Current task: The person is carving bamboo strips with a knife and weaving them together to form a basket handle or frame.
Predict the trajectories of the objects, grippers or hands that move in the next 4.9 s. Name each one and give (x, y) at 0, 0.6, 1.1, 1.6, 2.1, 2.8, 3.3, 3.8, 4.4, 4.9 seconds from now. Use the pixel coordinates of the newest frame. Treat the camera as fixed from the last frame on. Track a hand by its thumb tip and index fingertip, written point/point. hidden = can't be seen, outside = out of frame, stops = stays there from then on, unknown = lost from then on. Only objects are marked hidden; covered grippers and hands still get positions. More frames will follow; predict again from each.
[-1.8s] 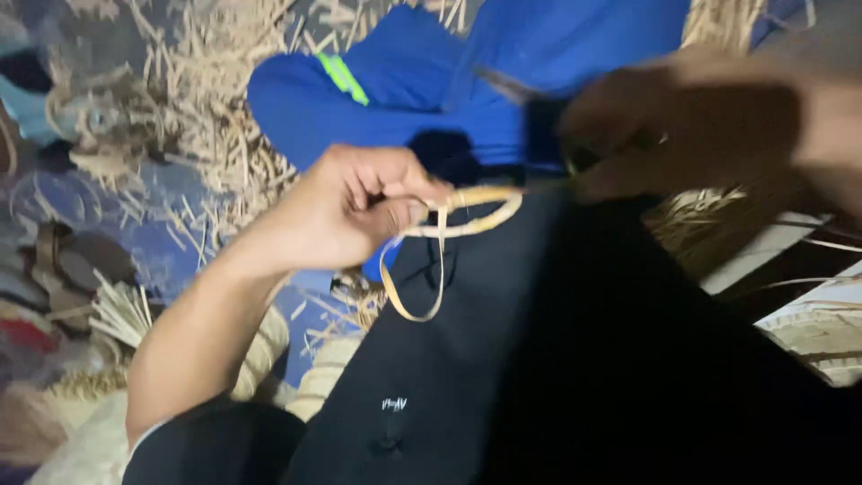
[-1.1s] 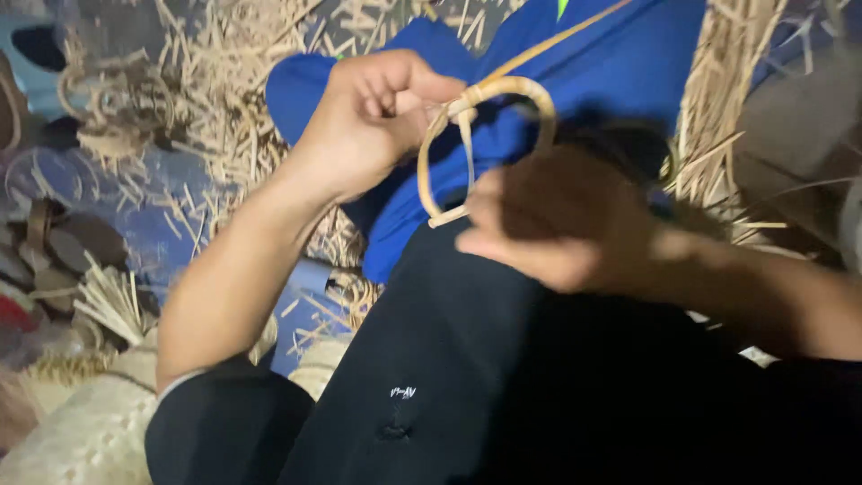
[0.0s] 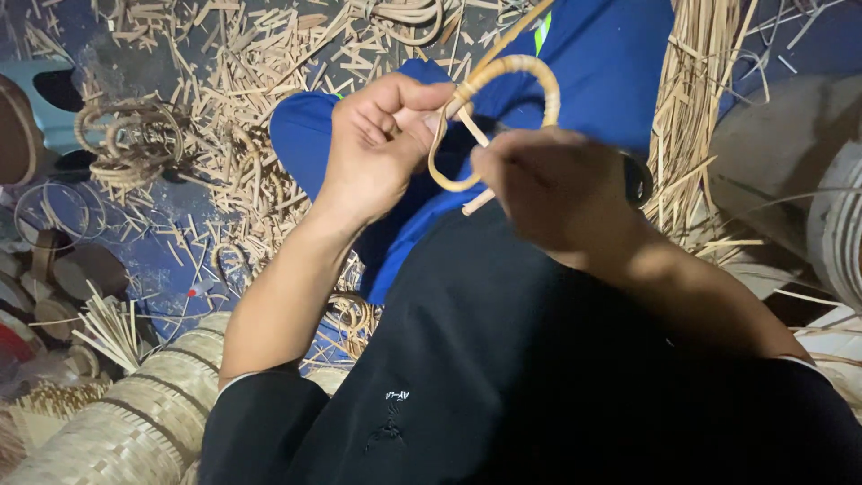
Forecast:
U-shaped bamboo handle: (531, 92) (509, 95) (514, 95) (508, 222) (499, 218) (504, 210) (517, 220) (507, 236) (494, 282) (485, 199)
thin bamboo binding strip: (498, 48) (490, 51) (491, 53) (453, 259) (530, 182) (497, 178) (487, 185) (510, 237) hidden hidden
left hand: (437, 117)/(447, 101) (432, 114)/(442, 99) (436, 116)/(444, 100) (455, 190)/(473, 188) (446, 199)/(465, 195) (459, 180)/(475, 180) (496, 193)/(484, 174) (510, 245)/(481, 222) (495, 285)/(470, 270) (448, 205)/(439, 202)
right hand: (486, 174)/(497, 182) (446, 211)/(468, 180) (457, 205)/(465, 197) (501, 188)/(529, 157) (596, 171)/(608, 149) (530, 176)/(543, 171) (502, 190)/(542, 192) (525, 248)/(579, 245) (521, 293)/(540, 288) (551, 222)/(568, 203)

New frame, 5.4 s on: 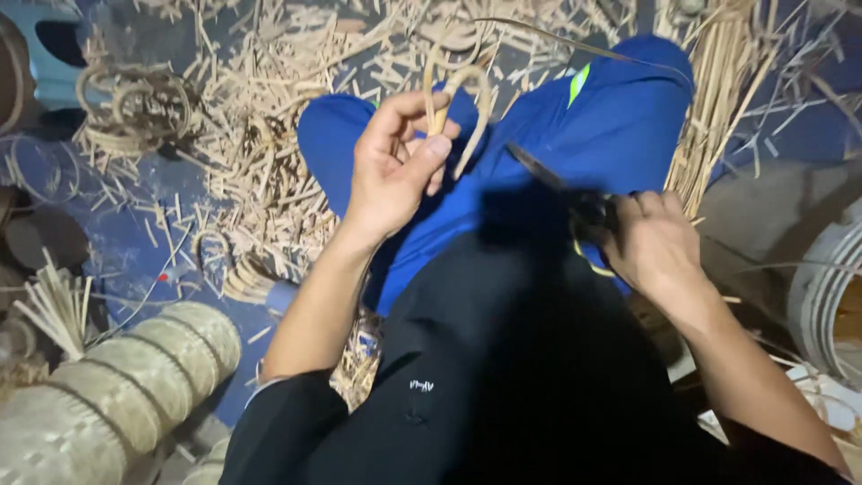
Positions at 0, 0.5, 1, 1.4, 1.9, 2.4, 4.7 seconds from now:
U-shaped bamboo handle: (462, 108) (470, 110) (481, 142) (495, 148) (524, 124) (501, 125) hidden
thin bamboo binding strip: (444, 40) (474, 51) (513, 68) (534, 80) (603, 105) (656, 98) hidden
large brass-handled scissors: (576, 202) (588, 202) (603, 173) (617, 181) (613, 191) (649, 198) outside
left hand: (443, 143)/(438, 98) (457, 150)/(458, 89) (481, 160)/(493, 99) (492, 171)/(509, 114) (518, 188)/(543, 154) (469, 116)/(465, 106) outside
right hand: (602, 236)/(620, 199) (624, 259)/(624, 232) (616, 209)/(648, 161) (631, 217)/(659, 175) (615, 205)/(665, 197) (644, 220)/(675, 197) outside

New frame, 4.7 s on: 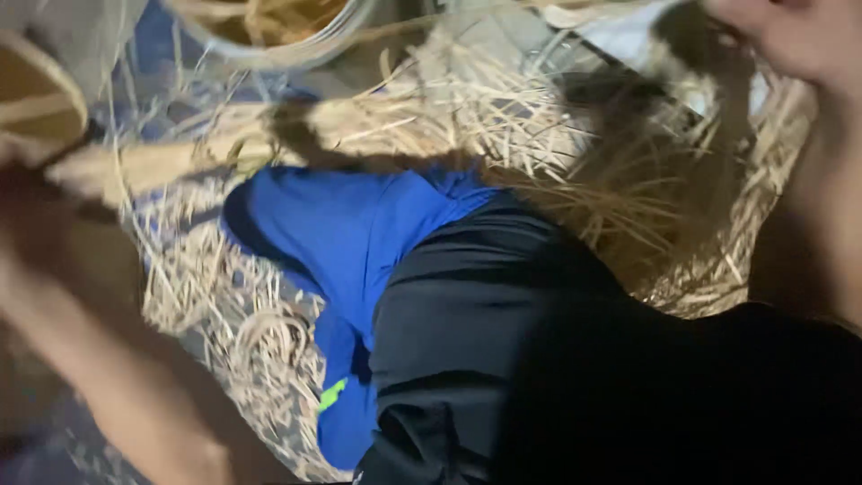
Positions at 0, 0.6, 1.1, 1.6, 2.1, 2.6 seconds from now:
long flat bamboo strip: (364, 34) (439, 29) outside outside outside hidden
left hand: (26, 131)/(16, 134) outside outside unknown
right hand: (713, 20)/(717, 26) (703, 133)/(697, 129) (718, 121)/(712, 133) outside outside (463, 138)/(466, 135)

